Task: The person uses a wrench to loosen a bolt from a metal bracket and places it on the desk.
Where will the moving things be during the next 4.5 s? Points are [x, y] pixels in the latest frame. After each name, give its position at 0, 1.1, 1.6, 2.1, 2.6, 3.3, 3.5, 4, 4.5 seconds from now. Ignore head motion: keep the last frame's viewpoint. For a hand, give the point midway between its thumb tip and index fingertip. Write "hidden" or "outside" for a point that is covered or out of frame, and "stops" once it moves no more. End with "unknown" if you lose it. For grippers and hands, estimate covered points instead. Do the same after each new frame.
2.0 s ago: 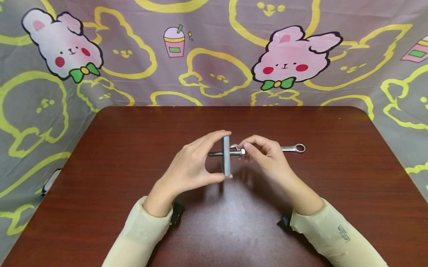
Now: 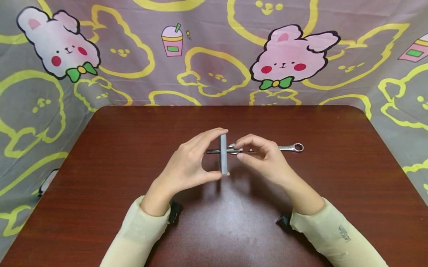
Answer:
right hand: [237, 153] [238, 145] [239, 148] [237, 147] [236, 151] [237, 147] [237, 149] [241, 144] [240, 145]

